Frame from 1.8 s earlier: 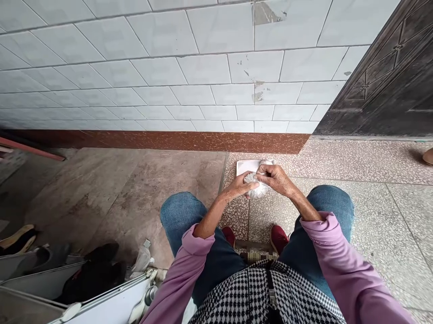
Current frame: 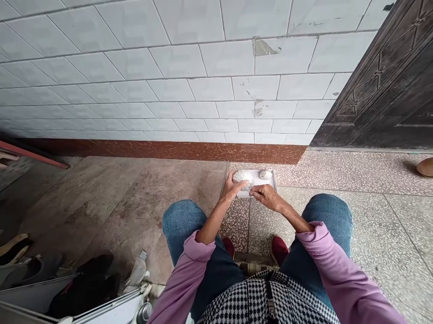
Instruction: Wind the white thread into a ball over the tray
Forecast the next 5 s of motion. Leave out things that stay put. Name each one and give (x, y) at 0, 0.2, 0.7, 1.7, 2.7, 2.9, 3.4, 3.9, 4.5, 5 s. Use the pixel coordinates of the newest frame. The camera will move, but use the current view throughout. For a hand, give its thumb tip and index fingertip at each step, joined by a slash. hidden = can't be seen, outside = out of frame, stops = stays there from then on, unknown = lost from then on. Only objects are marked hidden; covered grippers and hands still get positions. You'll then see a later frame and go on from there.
large white thread ball: (242, 178) (244, 178) (255, 191) (251, 181) (257, 188) (251, 170) (238, 157) (253, 171) (242, 151) (250, 162)
left hand: (248, 181)/(239, 172) (252, 184)/(242, 173) (258, 194)/(257, 185) (249, 188)/(246, 171) (252, 189)/(258, 179) (246, 170)/(255, 164) (244, 159)/(236, 153) (252, 169)/(255, 166) (243, 149)/(246, 148) (253, 160)/(249, 157)
right hand: (251, 193)/(256, 200) (253, 189)/(257, 195) (254, 186)/(262, 190) (258, 180)/(262, 184) (256, 172)/(265, 177) (256, 158)/(263, 167) (245, 171)/(252, 179) (255, 153)/(266, 162) (254, 164)/(257, 171) (249, 153)/(259, 162)

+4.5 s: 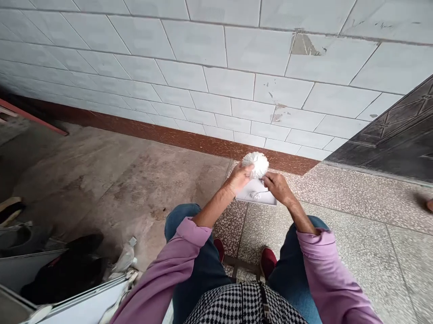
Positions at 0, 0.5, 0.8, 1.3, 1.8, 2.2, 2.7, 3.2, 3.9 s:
large white thread ball: (255, 165) (260, 175) (265, 186) (264, 175) (250, 170) (263, 189) (246, 165) (261, 185) (265, 191)
left hand: (257, 165)/(259, 160) (264, 174)/(259, 168) (264, 178)/(267, 182) (256, 175)/(265, 171) (256, 179)/(247, 162) (255, 192)/(265, 180) (246, 168)/(247, 158) (263, 191)/(262, 175) (267, 197)/(270, 181)
right hand: (264, 179)/(266, 186) (263, 171)/(271, 180) (265, 171)/(276, 176) (270, 171)/(277, 180) (259, 183)/(265, 191) (266, 175)/(272, 179) (257, 184)/(263, 191) (268, 177)/(276, 185) (266, 178)/(274, 184)

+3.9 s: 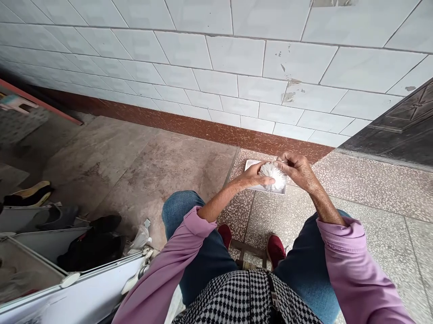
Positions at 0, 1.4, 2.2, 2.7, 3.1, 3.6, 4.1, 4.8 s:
large white thread ball: (272, 176) (272, 178) (270, 170) (255, 157) (266, 174) (269, 177) (262, 162) (260, 170)
left hand: (274, 182)/(277, 167) (269, 174)/(274, 163) (266, 172)/(272, 161) (261, 161)/(249, 148) (272, 176)/(268, 162) (265, 176)/(272, 169) (255, 154)/(258, 153) (267, 172)/(261, 161)
right hand: (273, 162)/(282, 169) (276, 160)/(282, 169) (273, 157)/(278, 163) (261, 171)/(267, 179) (271, 162)/(280, 170) (277, 161)/(284, 168) (270, 165)/(274, 173) (267, 167)/(273, 174)

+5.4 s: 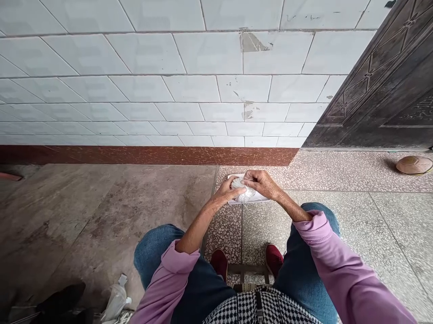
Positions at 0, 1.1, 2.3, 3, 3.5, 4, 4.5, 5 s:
large white thread ball: (240, 188) (227, 172) (244, 187) (231, 172) (237, 180) (245, 191) (231, 174) (230, 174)
left hand: (246, 189)/(243, 179) (229, 172)/(225, 165) (245, 192)/(245, 177) (230, 173)/(229, 166) (243, 187)/(235, 170) (246, 194)/(247, 180) (224, 171)/(232, 167) (239, 179)/(228, 166)
right hand: (240, 179)/(248, 184) (236, 188)/(240, 195) (244, 172)/(253, 176) (241, 180)/(247, 186) (243, 179)/(249, 184) (243, 177)/(250, 181) (242, 175)/(248, 183) (239, 185)/(245, 190)

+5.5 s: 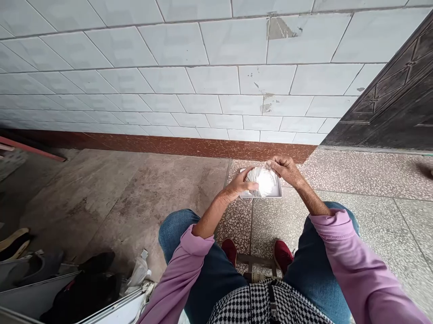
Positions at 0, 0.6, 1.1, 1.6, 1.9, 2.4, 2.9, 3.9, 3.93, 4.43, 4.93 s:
large white thread ball: (261, 181) (245, 165) (260, 182) (253, 168) (247, 165) (253, 168) (251, 167) (246, 166) (247, 167) (260, 189) (257, 173)
left hand: (259, 186)/(263, 169) (248, 164)/(243, 158) (263, 185)/(264, 172) (241, 164)/(257, 159) (239, 157)/(248, 155) (258, 170)/(251, 159) unknown
right hand: (266, 161)/(274, 170) (253, 181)/(256, 188) (261, 172)/(269, 175) (262, 167)/(267, 171) (260, 174)/(264, 179) (262, 176)/(267, 180) (264, 177)/(273, 180) (256, 178)/(261, 183) (257, 177)/(261, 182) (260, 172)/(266, 177) (260, 170)/(270, 176)

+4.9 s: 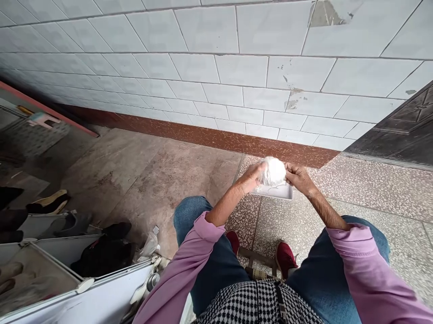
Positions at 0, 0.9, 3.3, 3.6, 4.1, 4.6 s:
large white thread ball: (273, 172) (276, 178) hidden (267, 164) (268, 166) (276, 182)
left hand: (267, 163)/(275, 165) (279, 181)/(277, 175) unknown

